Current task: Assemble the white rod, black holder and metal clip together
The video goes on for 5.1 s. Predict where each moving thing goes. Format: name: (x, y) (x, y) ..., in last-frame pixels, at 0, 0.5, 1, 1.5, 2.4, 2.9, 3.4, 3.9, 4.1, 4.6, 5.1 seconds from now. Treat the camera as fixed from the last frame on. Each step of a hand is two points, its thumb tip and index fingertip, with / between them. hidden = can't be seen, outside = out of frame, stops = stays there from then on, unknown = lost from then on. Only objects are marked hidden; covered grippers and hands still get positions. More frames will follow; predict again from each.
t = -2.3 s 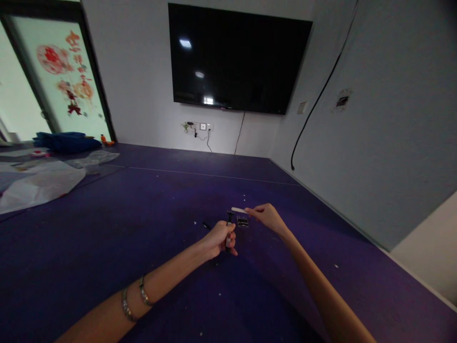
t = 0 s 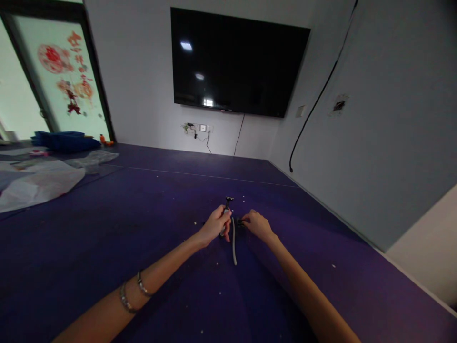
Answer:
grey and black razor handle: (226, 213) (225, 213) (225, 215) (229, 220) (233, 221) (234, 221) (234, 222) (234, 222) (235, 222) (223, 212) (225, 212)
black razor cartridge: hidden (243, 216) (244, 211) (242, 201) (235, 205) (235, 206) (235, 207) (235, 207) (236, 205) (226, 193) (228, 191)
left hand: (234, 211)/(230, 215) (233, 213)/(230, 216) (232, 213)/(228, 217) (235, 219)/(231, 218) (241, 225)/(230, 220) (241, 225)/(230, 221) (241, 225)/(232, 222) (242, 224)/(233, 223) (243, 224)/(235, 223) (227, 204)/(229, 204) (221, 198)/(226, 201)
right hand: (245, 221)/(242, 221) (246, 217)/(243, 217) (249, 214)/(244, 211) (247, 206)/(242, 202) (242, 206)/(233, 204) (243, 208)/(234, 208) (244, 209)/(234, 210) (244, 209)/(235, 210) (244, 209)/(235, 207) (239, 208)/(238, 213) (224, 214)/(224, 222)

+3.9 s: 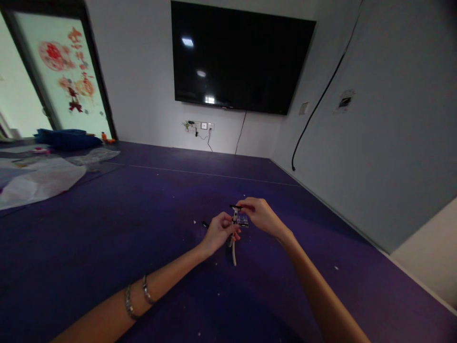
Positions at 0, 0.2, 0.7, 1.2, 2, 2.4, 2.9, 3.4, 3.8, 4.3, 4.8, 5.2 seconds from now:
grey and black razor handle: (234, 222) (235, 222) (223, 211) (225, 211) (226, 241) stops
black razor cartridge: (236, 207) (236, 205) (226, 192) (228, 190) (223, 221) (222, 220) (222, 220) (222, 220) (222, 220) hidden hidden hidden
black razor cartridge: (205, 225) (205, 225) (205, 225) (205, 225) (205, 225) (205, 225) (205, 225) (204, 225) (220, 210) (239, 208) (242, 213) (243, 217)
left hand: (242, 224)/(233, 223) (243, 224)/(235, 222) (226, 204)/(229, 204) (221, 197)/(226, 201) (194, 191)/(198, 186) (203, 205)/(208, 206) (201, 224)/(207, 222) (203, 224)/(204, 225) (219, 211)/(221, 211) (238, 212)/(237, 209) (240, 221)/(241, 212) (242, 227)/(241, 218)
right hand: (244, 209)/(235, 209) (244, 208)/(235, 207) (239, 207)/(238, 213) (223, 213)/(224, 221) (227, 236)/(232, 236) (245, 226)/(247, 234) (256, 231)/(254, 236) (259, 231)/(255, 234) (247, 210)/(243, 209) (244, 209)/(242, 209) (248, 212)/(246, 212) (248, 217)/(245, 217)

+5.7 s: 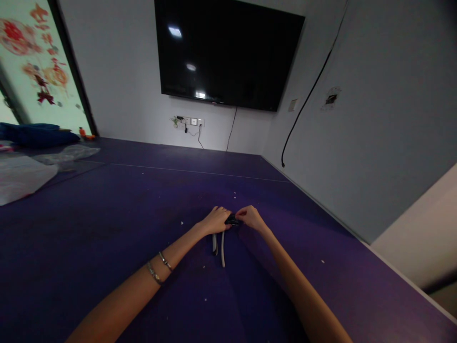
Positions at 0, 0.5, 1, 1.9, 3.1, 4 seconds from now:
grey and black razor handle: (214, 240) (214, 240) (214, 240) (215, 240) (217, 222) (286, 237)
black razor cartridge: hidden hidden hidden (215, 219) (219, 205) (278, 218)
left hand: (231, 226)/(232, 217) (230, 226)/(232, 218) (232, 220)/(236, 209) (218, 237)/(211, 240) (218, 230)/(213, 234) (227, 240)/(220, 241)
right hand: (237, 217)/(234, 217) (238, 215)/(235, 215) (247, 213)/(246, 210) (248, 215)/(247, 211) (231, 214)/(229, 210) (283, 229)/(281, 228)

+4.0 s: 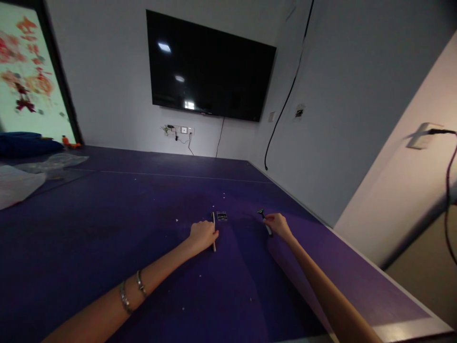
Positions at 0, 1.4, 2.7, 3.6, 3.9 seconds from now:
white rod-shaped toothbrush: (214, 232) (230, 223) (277, 225) stops
clear razor cartridge holder: (222, 216) (222, 216) (223, 216) (234, 223) (243, 220)
left hand: (217, 231)/(211, 233) (229, 224)/(226, 223) (221, 221)/(222, 213) (231, 231)/(233, 216) (228, 227)/(229, 213)
right hand: (264, 221)/(263, 220) (227, 215)/(228, 214) (275, 219)/(275, 224) (239, 234)/(234, 216) (247, 226)/(242, 212)

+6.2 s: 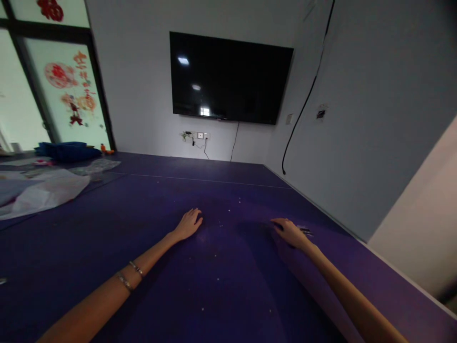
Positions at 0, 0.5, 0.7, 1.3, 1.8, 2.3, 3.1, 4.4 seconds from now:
grey and black razor handle: (287, 235) (287, 235) (287, 235) (287, 235) (287, 235) (287, 234) (286, 234) (239, 222)
black razor cartridge: (279, 222) (279, 222) (279, 222) (279, 222) (279, 222) (279, 222) (280, 222) (231, 208)
left hand: (202, 219)/(201, 214) (180, 220)/(181, 213) (179, 222)/(180, 214) (179, 223)/(180, 217) (179, 224)/(180, 218) (179, 224)/(180, 217) (179, 224)/(180, 218) (242, 215)/(237, 226)
right hand: (276, 228)/(269, 222) (266, 237)/(262, 230) (267, 237)/(262, 231) (267, 238)/(262, 231) (267, 238)/(262, 232) (273, 233)/(269, 228) (291, 240)/(288, 242) (243, 229)/(237, 227)

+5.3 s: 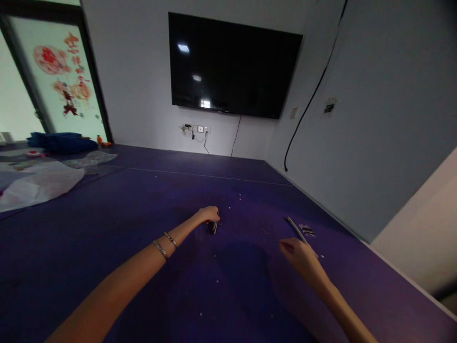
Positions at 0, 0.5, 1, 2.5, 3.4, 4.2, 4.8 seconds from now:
white rod-shaped toothbrush: (301, 234) (301, 234) (301, 234) (230, 225) stops
clear razor cartridge holder: (307, 231) (307, 231) (307, 231) (307, 231) (308, 227) (281, 221) (240, 217)
right hand: (282, 245)/(276, 244) (303, 239)/(303, 241) (301, 240)/(309, 247) (227, 223)/(233, 228) (306, 229)/(305, 223) (278, 224)/(278, 214) (236, 223)/(238, 211)

